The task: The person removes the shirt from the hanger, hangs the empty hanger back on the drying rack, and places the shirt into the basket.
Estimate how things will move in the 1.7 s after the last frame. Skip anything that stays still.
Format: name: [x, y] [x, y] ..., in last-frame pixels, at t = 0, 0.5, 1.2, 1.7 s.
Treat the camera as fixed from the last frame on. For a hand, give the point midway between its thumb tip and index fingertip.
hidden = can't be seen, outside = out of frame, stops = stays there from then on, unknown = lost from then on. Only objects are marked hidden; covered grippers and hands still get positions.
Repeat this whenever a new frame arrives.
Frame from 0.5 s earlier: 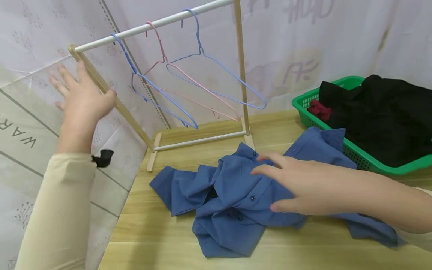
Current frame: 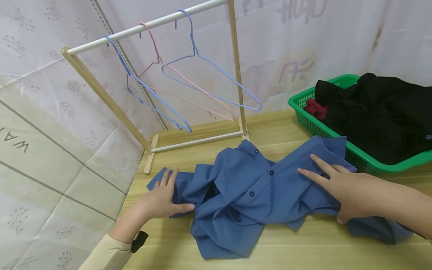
blue button-up shirt: [260, 191] [260, 192] [261, 195] [272, 186]
left hand: [192, 186] [219, 194] [270, 167] [292, 164]
right hand: [325, 197] [320, 181] [276, 182] [271, 170]

